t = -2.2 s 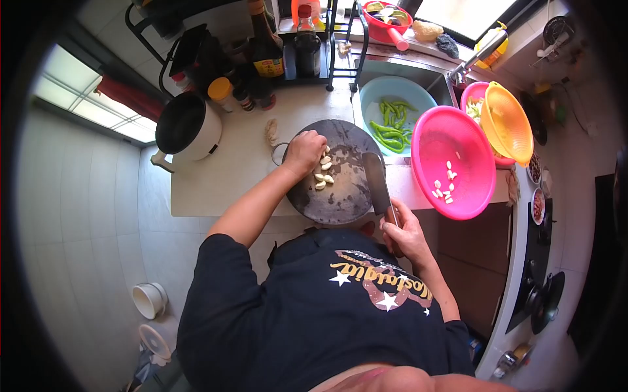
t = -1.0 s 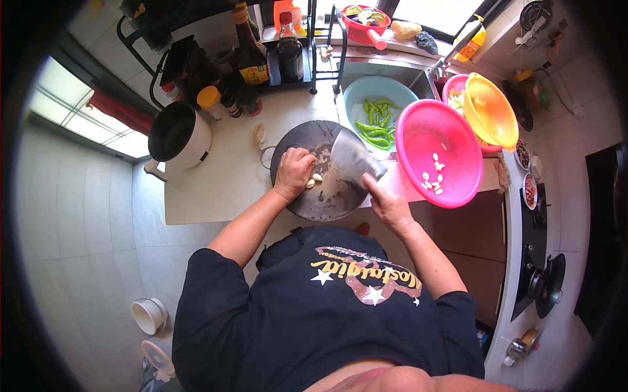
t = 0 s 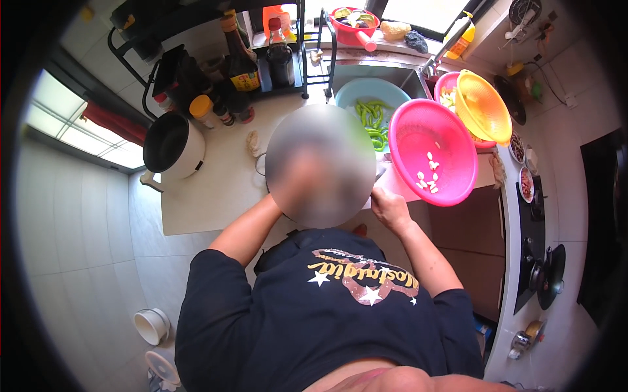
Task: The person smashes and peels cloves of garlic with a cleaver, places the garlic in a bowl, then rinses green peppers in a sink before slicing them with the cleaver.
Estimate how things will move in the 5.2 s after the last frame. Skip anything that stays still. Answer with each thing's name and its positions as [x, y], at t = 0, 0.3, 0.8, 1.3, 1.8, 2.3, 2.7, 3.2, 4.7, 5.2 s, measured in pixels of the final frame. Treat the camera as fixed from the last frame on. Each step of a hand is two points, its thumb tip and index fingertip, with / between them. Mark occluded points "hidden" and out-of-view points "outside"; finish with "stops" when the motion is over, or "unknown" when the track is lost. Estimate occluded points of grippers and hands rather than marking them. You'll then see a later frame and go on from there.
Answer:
cleaver with wooden handle: [373, 176] [372, 190] [364, 165] [350, 156] [346, 159] [339, 172] [371, 179] [368, 173] [351, 191] [348, 196]
handful of garlic cloves: hidden hidden [317, 174] [304, 178] [308, 179] [300, 193] [329, 174] hidden [322, 190] [319, 182]
left hand: [323, 172]/[321, 166] [312, 164]/[311, 158] [333, 145]/[333, 142] [303, 172]/[302, 166] [308, 164]/[309, 161] [297, 170]/[298, 166] [340, 171]/[341, 169] [338, 178]/[344, 166] [302, 180]/[300, 173] [310, 184]/[310, 177]
right hand: [376, 198]/[369, 177] [371, 202]/[367, 176] [376, 199]/[374, 173] [383, 189]/[360, 172] [372, 197]/[364, 177] [363, 208]/[354, 183] [376, 218]/[376, 189] [376, 207]/[374, 181] [366, 231]/[360, 207] [376, 234]/[366, 218]

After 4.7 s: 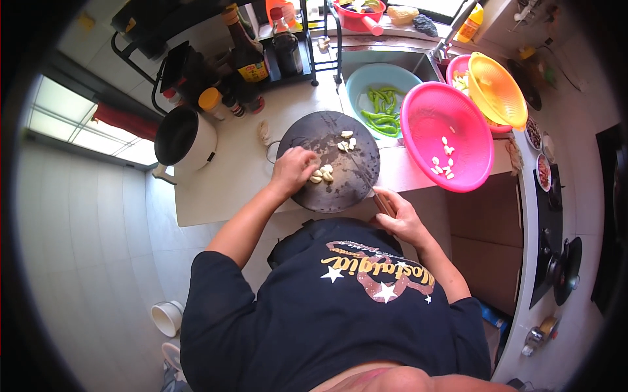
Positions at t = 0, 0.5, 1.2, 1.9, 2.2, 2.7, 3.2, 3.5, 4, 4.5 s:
cleaver with wooden handle: [364, 176] [361, 181] [372, 172] [348, 194] [357, 165] [337, 173] [335, 174] [364, 175] [390, 157] [386, 168]
handful of garlic cloves: [325, 171] [322, 162] [333, 164] [317, 167] [308, 172] [311, 165] [311, 165] [311, 165] hidden hidden
left hand: [315, 166]/[312, 159] [323, 170]/[323, 163] [328, 167]/[327, 154] [313, 173]/[311, 163] [323, 169]/[320, 160] [298, 186]/[294, 175] [304, 195]/[301, 182] [318, 179]/[313, 162] [361, 171]/[366, 158] [356, 149]/[361, 138]
right hand: [380, 217]/[374, 193] [390, 221]/[380, 204] [388, 218]/[389, 194] [372, 228]/[365, 202] [377, 200]/[372, 178] [360, 211]/[347, 188] [363, 205]/[347, 185] [366, 214]/[364, 183] [394, 195]/[395, 175] [381, 173]/[379, 161]

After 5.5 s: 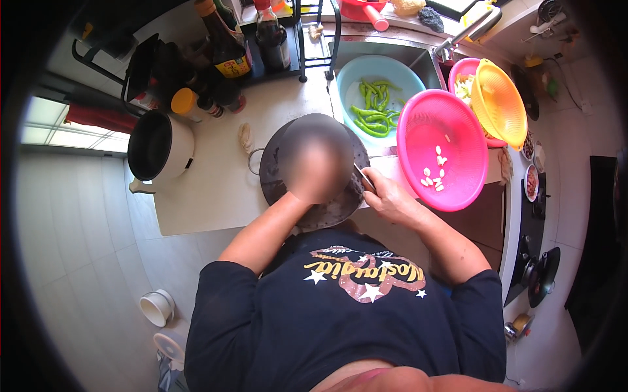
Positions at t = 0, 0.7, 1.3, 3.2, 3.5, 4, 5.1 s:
cleaver with wooden handle: [357, 171] [353, 176] [352, 180] [331, 178] [335, 188] [347, 192] [341, 178]
handful of garlic cloves: hidden hidden hidden [336, 169] [341, 172] [356, 170] [342, 162]
left hand: [334, 163]/[337, 147] [332, 163]/[332, 147] [329, 167]/[330, 151] [319, 172]/[315, 168] [328, 187]/[321, 181] [320, 178]/[319, 168] [303, 165]/[307, 154]
right hand: [365, 191]/[361, 174] [360, 193]/[360, 182] [357, 196]/[360, 190] [356, 203]/[358, 193] [364, 209]/[361, 201] [364, 210]/[363, 201] [351, 200]/[354, 196]

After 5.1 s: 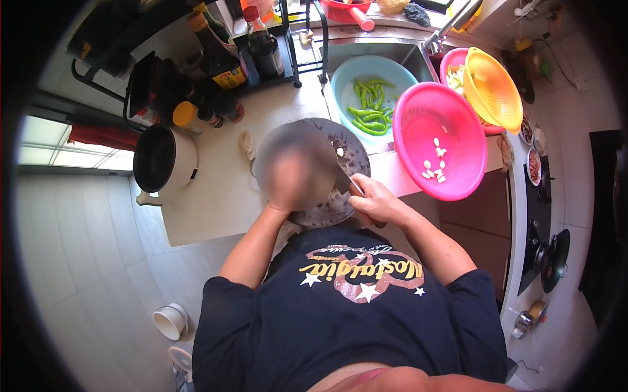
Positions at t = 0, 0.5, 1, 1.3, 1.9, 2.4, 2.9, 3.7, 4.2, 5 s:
cleaver with wooden handle: [341, 176] [338, 167] [349, 151] [355, 134] [403, 121] [453, 158] [494, 202] [497, 163] [469, 163] [441, 159]
large pink colander: [439, 141] [439, 141] [439, 141] [439, 141] [439, 141] [439, 141] [439, 141] [431, 136] [398, 113] [379, 115]
handful of garlic cloves: [338, 157] [335, 163] [332, 170] [343, 173] hidden hidden hidden hidden hidden [333, 163]
scattered peeled garlic cloves: [436, 164] [436, 164] [436, 164] [436, 164] [436, 164] [436, 164] [436, 164] [432, 158] [413, 133] [392, 123]
left hand: [305, 167]/[307, 156] [292, 155]/[293, 146] [305, 129]/[318, 125] [339, 135]/[350, 136] [348, 162]/[352, 151] [361, 201]/[371, 178] [360, 208]/[366, 201] [365, 132]/[366, 113] [337, 139]/[336, 123] [337, 164]/[328, 148]
right hand: [353, 197]/[356, 192] [355, 194]/[356, 189] [371, 184]/[368, 183] [372, 162]/[377, 175] [409, 163]/[407, 155] [443, 204]/[442, 184] [469, 228]/[472, 227] [484, 176]/[483, 181] [465, 185]/[462, 186] [510, 128]/[503, 131]

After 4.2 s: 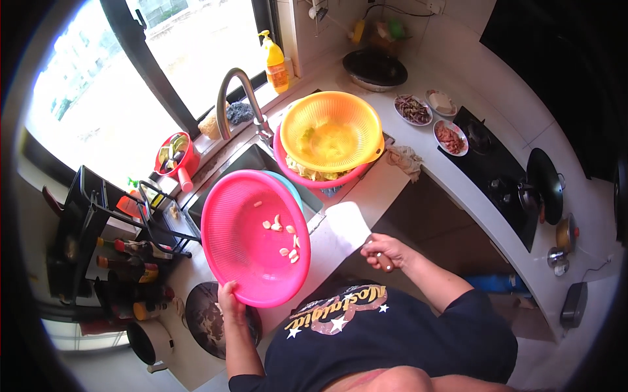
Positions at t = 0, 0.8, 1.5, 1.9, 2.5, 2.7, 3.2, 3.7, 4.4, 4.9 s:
cleaver with wooden handle: [348, 226] [326, 239] [326, 239] [326, 239] [326, 239] [326, 239] [326, 239] [326, 239] [326, 239] [339, 245]
large pink colander: [255, 238] [249, 244] [264, 255] [264, 264] [264, 259] [263, 258] [259, 258] [266, 242] [325, 181] [326, 182]
yellow colander: [332, 132] [332, 132] [382, 55] [366, 61] [313, 129] [315, 129] [323, 104] [340, 107] [335, 100] [335, 100]
pink colander of chopped cabbage: [319, 160] [319, 160] [319, 160] [319, 160] [319, 160] [319, 160] [325, 142] [343, 140] [312, 122] [312, 122]
scattered peeled garlic cloves: [285, 238] [270, 237] [283, 243] [284, 250] [282, 246] [281, 244] [279, 245] [285, 231] [344, 179] [343, 179]
left hand: [234, 283]/[229, 268] [249, 298]/[239, 287] [271, 314]/[256, 306] [274, 323]/[258, 317] [275, 317]/[261, 312] [275, 317]/[260, 311] [274, 315]/[259, 309] [275, 303]/[260, 298] [316, 230]/[303, 222] [310, 229]/[305, 227]
right hand: [364, 244]/[364, 245] [382, 139]/[381, 147] [401, 69]/[400, 71] [389, 73]/[389, 75] [355, 105]/[353, 110] [364, 123]/[363, 129] [362, 128]/[356, 131] [373, 123]/[369, 127] [389, 207]/[386, 211] [360, 249]/[347, 238]

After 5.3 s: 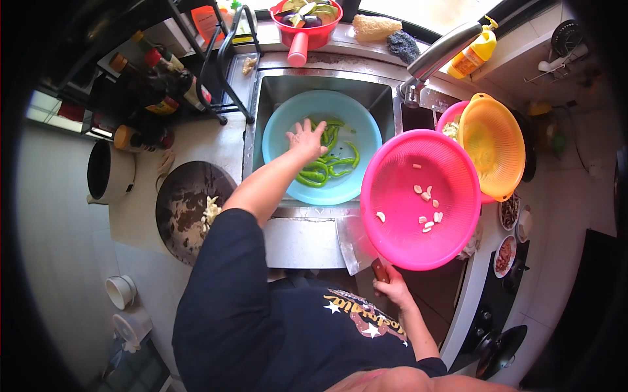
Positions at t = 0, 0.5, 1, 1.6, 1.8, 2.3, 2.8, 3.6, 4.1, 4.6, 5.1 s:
large pink colander: [421, 199] [421, 199] [421, 199] [421, 199] [421, 199] [421, 199] [421, 199] [489, 223] [552, 160] [485, 123] [534, 151]
yellow colander: [492, 147] [492, 147] [492, 147] [492, 147] [492, 147] [492, 147] [492, 147] [492, 147] [482, 160] [411, 162] [403, 173]
scattered peeled garlic cloves: [427, 207] [427, 207] [427, 207] [427, 207] [427, 207] [427, 207] [427, 207] [487, 232] [548, 189] [372, 163] [368, 180]
bunch of green peppers: [325, 157] [318, 148] [323, 154] [322, 152] [317, 150] [326, 147] [315, 139] stops
left hand: [326, 151]/[321, 125] [332, 165]/[331, 146] [301, 160]/[318, 146] [313, 159]/[316, 143] [313, 150]/[314, 138] [321, 192]/[320, 187] [349, 157]/[341, 157] [443, 142]/[434, 143] [442, 150]/[440, 149] [364, 160]/[367, 162] [355, 170]/[356, 172]
right hand: [375, 284]/[374, 266] [365, 289]/[366, 274] [366, 286]/[365, 274] [364, 287]/[364, 275] [363, 286]/[363, 276] [363, 287]/[364, 272] [369, 284]/[372, 269] [475, 284]/[474, 272] [545, 230]/[561, 222] [519, 202]/[534, 189] [523, 232]/[531, 218]

